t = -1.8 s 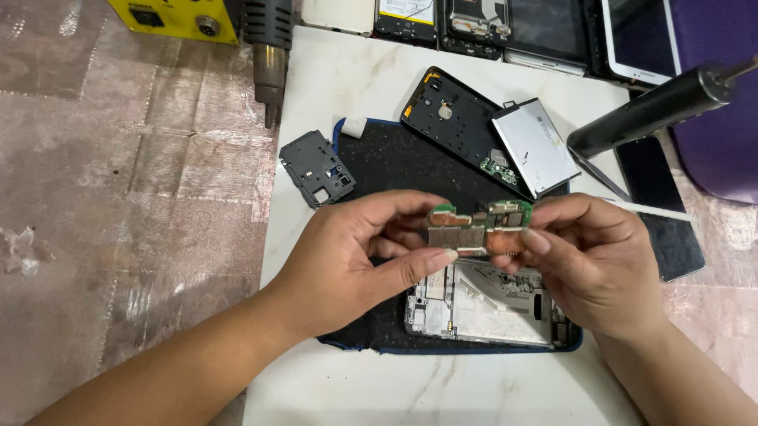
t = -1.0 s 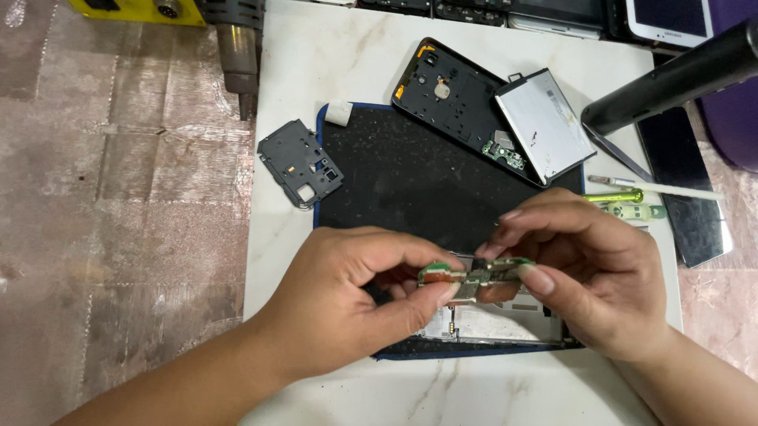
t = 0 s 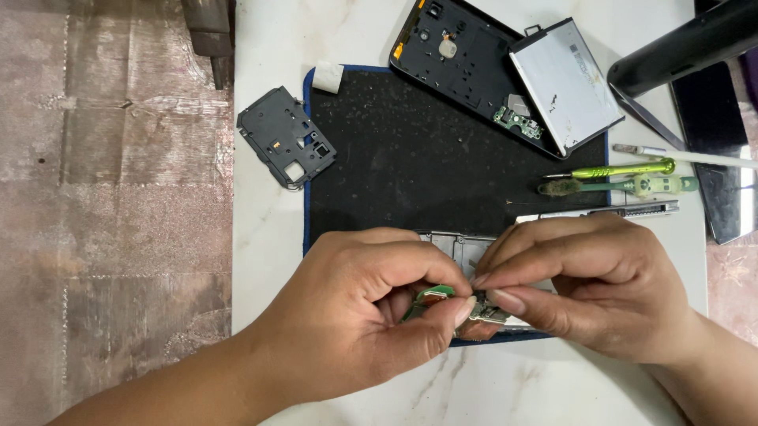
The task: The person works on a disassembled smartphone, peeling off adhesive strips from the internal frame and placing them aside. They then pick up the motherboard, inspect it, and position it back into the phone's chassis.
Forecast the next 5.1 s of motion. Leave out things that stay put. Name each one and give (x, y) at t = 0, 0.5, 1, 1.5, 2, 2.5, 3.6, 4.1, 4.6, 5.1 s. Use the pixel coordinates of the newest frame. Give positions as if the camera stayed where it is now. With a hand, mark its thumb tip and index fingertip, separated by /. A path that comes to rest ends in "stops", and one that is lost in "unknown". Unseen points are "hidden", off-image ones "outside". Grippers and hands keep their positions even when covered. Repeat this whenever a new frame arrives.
green smartphone motherboard: (464, 311) (465, 315) (465, 308) (464, 305) (464, 305) (462, 310) (462, 293) (462, 283) (459, 275) (489, 235)
left hand: (463, 317)/(459, 305) (460, 325)/(456, 316) (453, 307)/(456, 297) (456, 305)/(458, 295) (457, 299)/(457, 299) (458, 304)/(455, 299) (450, 266)/(459, 269) (441, 251)/(452, 259) (435, 247)/(448, 252) (442, 277)/(435, 174)
right hand: (501, 304)/(490, 291) (494, 311)/(487, 297) (500, 305)/(483, 289) (498, 303)/(483, 285) (496, 300)/(485, 285) (492, 301)/(482, 294) (516, 243)/(480, 247) (534, 212)/(542, 183) (544, 231)/(518, 216) (518, 271)/(548, 252)

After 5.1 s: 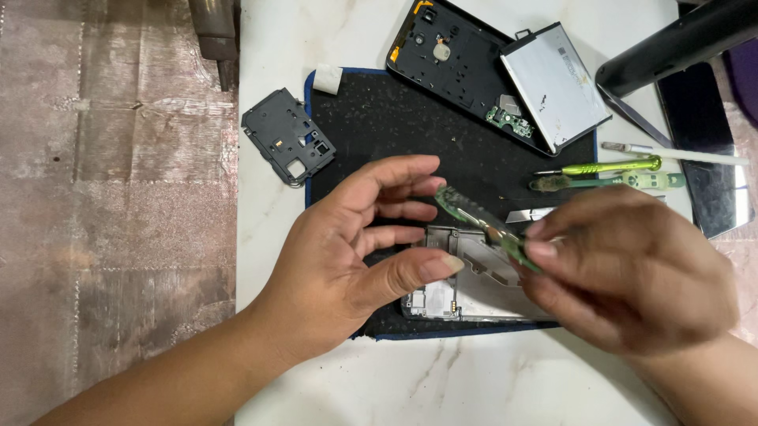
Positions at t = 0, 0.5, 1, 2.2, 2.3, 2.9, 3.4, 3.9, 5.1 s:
green smartphone motherboard: (486, 227) (470, 256) (457, 266) (444, 260) (439, 265) (422, 270) stops
left hand: (439, 266)/(432, 168) (434, 288)/(464, 189) (434, 282)/(464, 209) (405, 232)/(411, 207) (404, 229)/(406, 208) (388, 335)/(411, 213) (396, 336)/(414, 226) (402, 331)/(417, 231) (405, 336)/(417, 232)
right hand: (515, 261)/(542, 242) (504, 321)/(512, 325) (466, 327)/(485, 287) (464, 321)/(445, 263) (461, 325)/(440, 267) (448, 336)/(431, 278) (447, 340)/(426, 279) (453, 321)/(433, 261) (452, 318)/(429, 274)

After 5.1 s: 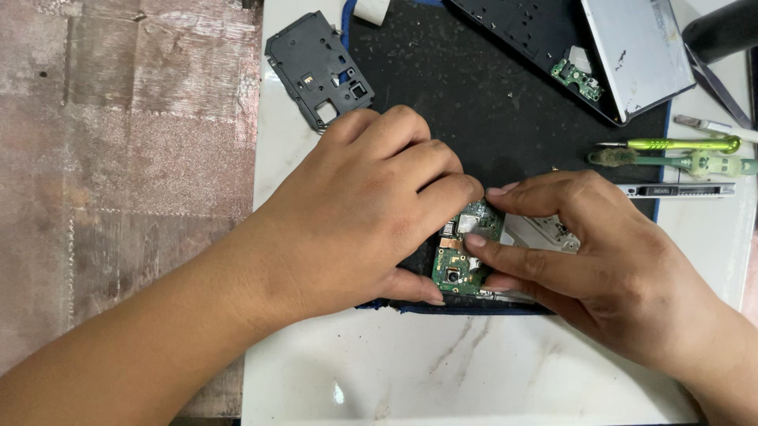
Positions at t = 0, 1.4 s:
left hand: (436, 309)/(467, 196) (429, 306)/(452, 214)
right hand: (491, 295)/(474, 245) (506, 270)/(466, 239)

